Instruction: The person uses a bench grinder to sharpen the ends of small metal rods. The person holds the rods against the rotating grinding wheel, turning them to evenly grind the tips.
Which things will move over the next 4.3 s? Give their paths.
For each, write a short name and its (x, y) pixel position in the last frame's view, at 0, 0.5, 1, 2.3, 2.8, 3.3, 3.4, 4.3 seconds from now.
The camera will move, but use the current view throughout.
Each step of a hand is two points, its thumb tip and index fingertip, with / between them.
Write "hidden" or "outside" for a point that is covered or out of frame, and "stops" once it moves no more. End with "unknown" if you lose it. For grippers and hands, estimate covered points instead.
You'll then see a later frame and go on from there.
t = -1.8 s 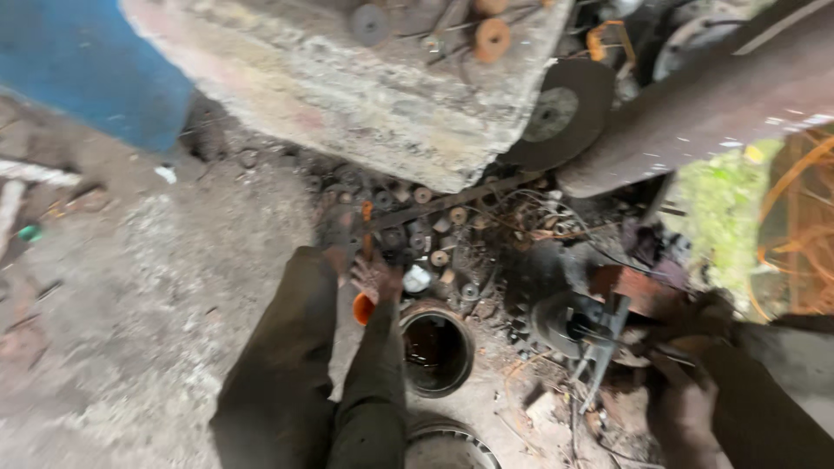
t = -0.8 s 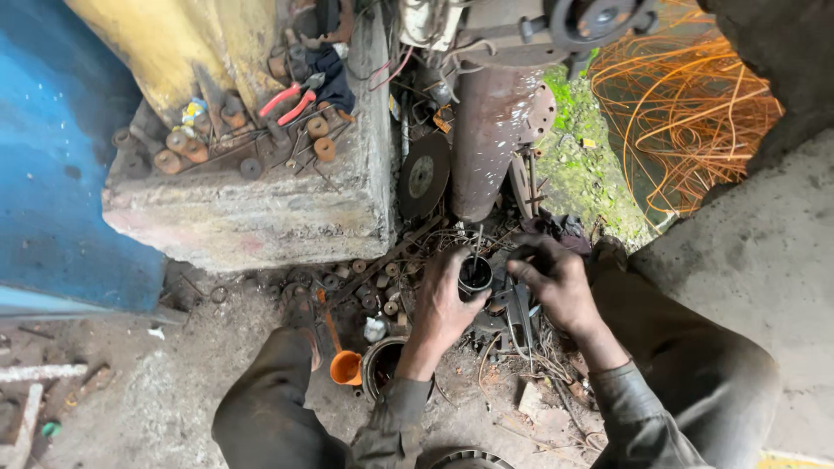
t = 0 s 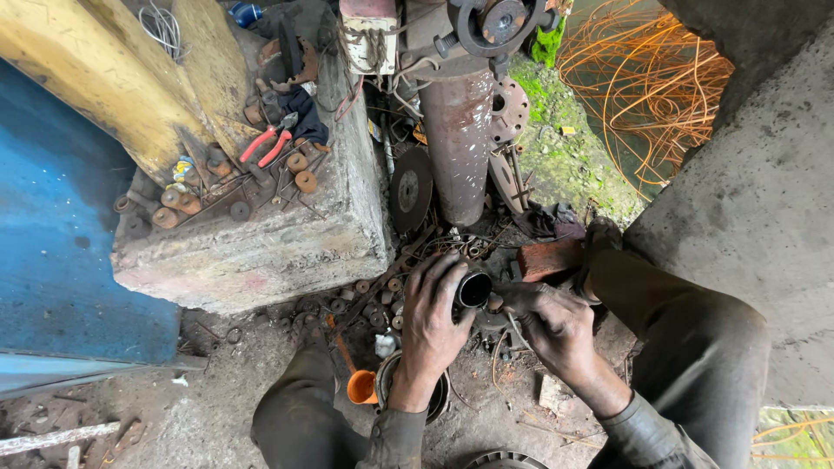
small round black cup: (473, 290) (476, 288) (475, 285) (499, 148) (448, 248) (428, 250) (430, 249) (439, 262)
thin metal rod: (502, 301) (502, 303) (500, 307) (619, 60) (533, 45) (523, 47) (524, 46) (474, 271)
left hand: (477, 309)/(460, 263) (475, 304)/(463, 261) (470, 297)/(463, 258) (518, 176)/(477, 120) (465, 273)/(433, 227) (448, 272)/(412, 227) (448, 270)/(415, 228) (441, 279)/(427, 234)
right hand: (513, 311)/(512, 307) (513, 321)/(504, 312) (507, 318)/(507, 318) (647, 65)/(655, 71) (542, 84)/(558, 91) (548, 83)/(559, 89) (542, 94)/(545, 97) (502, 289)/(486, 285)

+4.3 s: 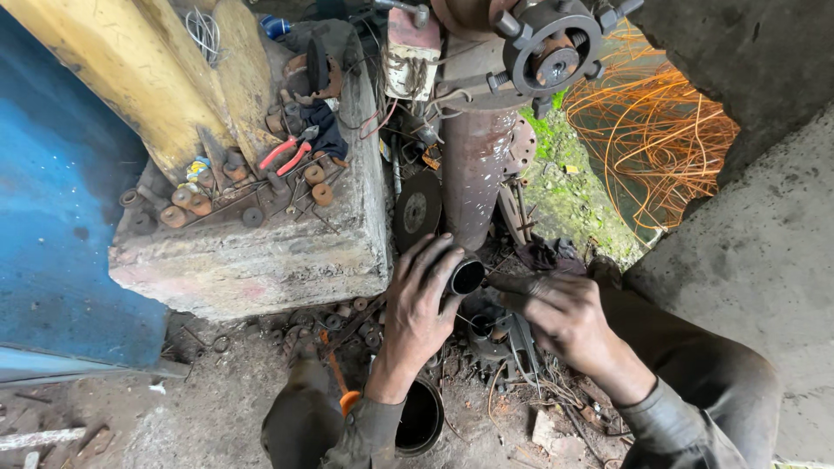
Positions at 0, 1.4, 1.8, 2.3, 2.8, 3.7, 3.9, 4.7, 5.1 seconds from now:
small round black cup: (467, 276) (465, 264) (476, 269) (453, 269) (463, 264) (456, 263) stops
thin metal rod: (500, 288) (668, 203) (668, 86) (572, 91) (588, 77) hidden hidden (592, 86) (576, 84)
metal ring chuck with radial bolts: (554, 55) (554, 55) (554, 55) (554, 55) (554, 55) (551, 40) (550, 45) (561, 32) (561, 32)
left hand: (463, 294)/(458, 248) (481, 286)/(450, 238) (491, 292)/(459, 242) (468, 292)/(436, 244) (478, 287)/(446, 239) (470, 287)/(438, 240) stops
right hand: (526, 308)/(512, 302) (649, 196)/(649, 203) (690, 83)/(699, 103) (580, 108)/(594, 115) (606, 93)/(610, 100) (634, 13)/outside (649, 36)/outside (609, 110)/(619, 120) (582, 124)/(596, 135)

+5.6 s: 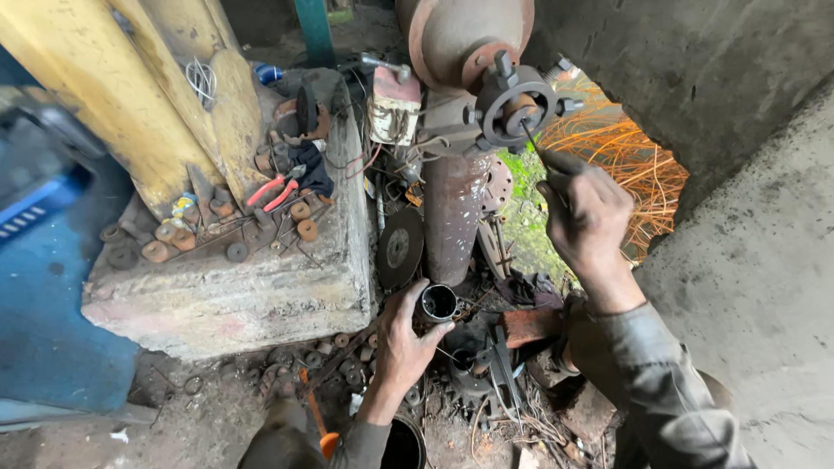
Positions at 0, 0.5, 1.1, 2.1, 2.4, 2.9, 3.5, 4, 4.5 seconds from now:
small round black cup: (438, 304) (442, 304) (438, 297) (449, 314) (454, 313) (456, 304) (461, 297) (410, 298) (309, 325)
thin metal rod: (536, 147) (538, 147) (526, 135) (486, 337) (492, 337) (510, 313) (614, 148) hidden hidden
left hand: (451, 326)/(421, 279) (453, 326)/(423, 279) (449, 318)/(419, 273) (455, 329)/(440, 286) (451, 326)/(449, 289) (456, 326)/(431, 282) (459, 324)/(429, 281) (423, 318)/(393, 278) (367, 318)/(335, 286)
right hand: (538, 179)/(553, 185) (541, 166)/(560, 172) (537, 172)/(546, 171) (503, 344)/(497, 339) (485, 342)/(482, 332) (523, 321)/(525, 320) (628, 145)/(631, 152) (550, 174)/(563, 175) (501, 255)/(505, 252)

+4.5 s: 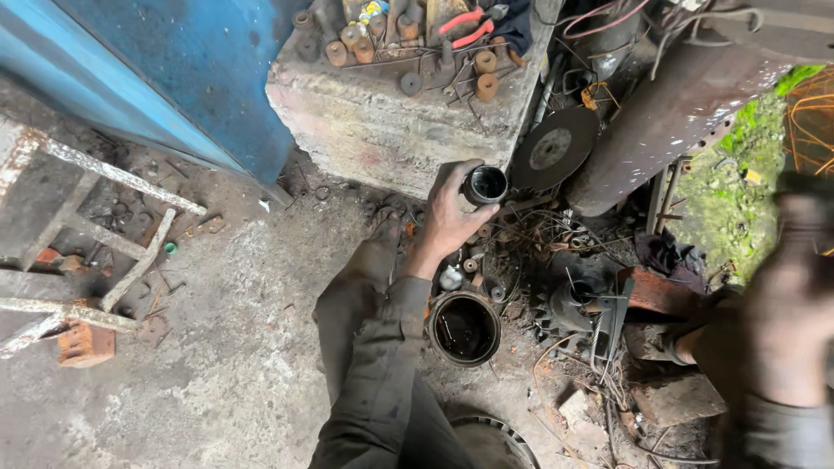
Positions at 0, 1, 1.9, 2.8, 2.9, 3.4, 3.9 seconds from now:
small round black cup: (486, 185) (412, 240) (451, 267) stops
left hand: (495, 208)/(478, 161) (425, 271)/(404, 250) (414, 271)/(393, 249) (572, 325)/(566, 280) (572, 321)/(564, 281) (568, 316)/(568, 288) (539, 308)/(528, 280)
right hand: (716, 200)/(723, 199) (528, 323)/(530, 316) (611, 321)/(624, 309) (609, 310)/(606, 307) (603, 311)/(602, 308) (598, 310)/(596, 308) (561, 305)/(569, 294)

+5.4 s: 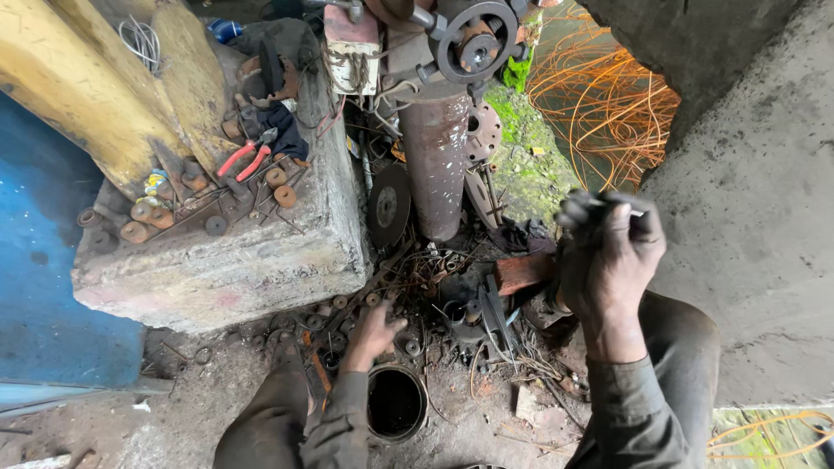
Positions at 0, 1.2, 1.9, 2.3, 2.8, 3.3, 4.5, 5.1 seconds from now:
thin metal rod: (607, 206) (514, 95) (499, 273) hidden hidden hidden (525, 252) (573, 93)
left hand: (403, 326)/(387, 305) (399, 335)/(383, 308) (452, 341)/(437, 305) (467, 345)/(457, 313) (465, 346)/(457, 317) (466, 348)/(456, 317) (392, 308)/(386, 288) (380, 299)/(373, 278)
right hand: (621, 208)/(606, 201) (526, 126)/(528, 119) (495, 279)/(495, 276) (476, 326)/(469, 322) (468, 327)/(468, 326) (483, 333)/(479, 329) (557, 251)/(547, 251) (611, 99)/(604, 88)

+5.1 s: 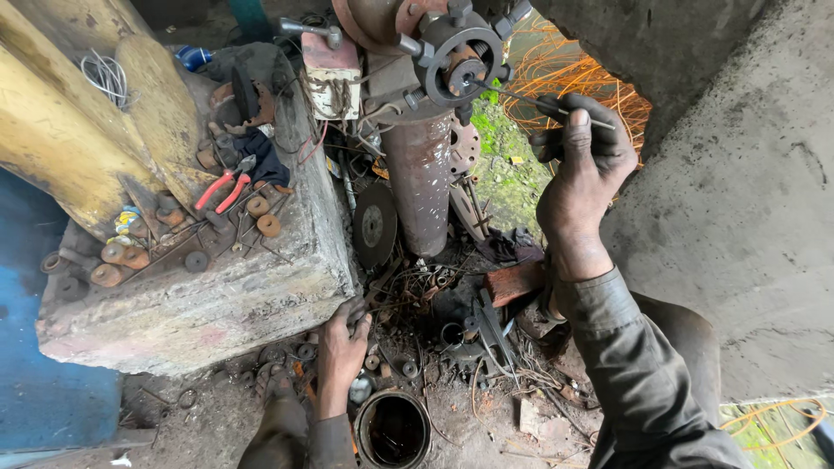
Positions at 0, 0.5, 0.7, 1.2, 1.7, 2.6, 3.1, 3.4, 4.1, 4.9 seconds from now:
thin metal rod: (542, 106) (478, 106) (478, 113) (469, 122) (493, 119) (464, 96) (462, 106) (465, 122) (460, 331) hidden
left hand: (367, 320)/(358, 299) (370, 319)/(361, 299) (370, 317)/(361, 298) (374, 320)/(365, 299) (377, 319)/(366, 296) (378, 317)/(368, 294) (376, 317)/(367, 295) (374, 321)/(365, 298) (443, 364)/(423, 327) (439, 362)/(436, 332)
right hand: (579, 111)/(571, 99) (503, 138)/(497, 134) (502, 147)/(496, 149) (481, 146)/(486, 139) (499, 124)/(504, 122) (472, 147)/(490, 147) (469, 156)/(484, 155) (479, 152)/(489, 148) (460, 328)/(459, 326) (458, 337)/(459, 332)

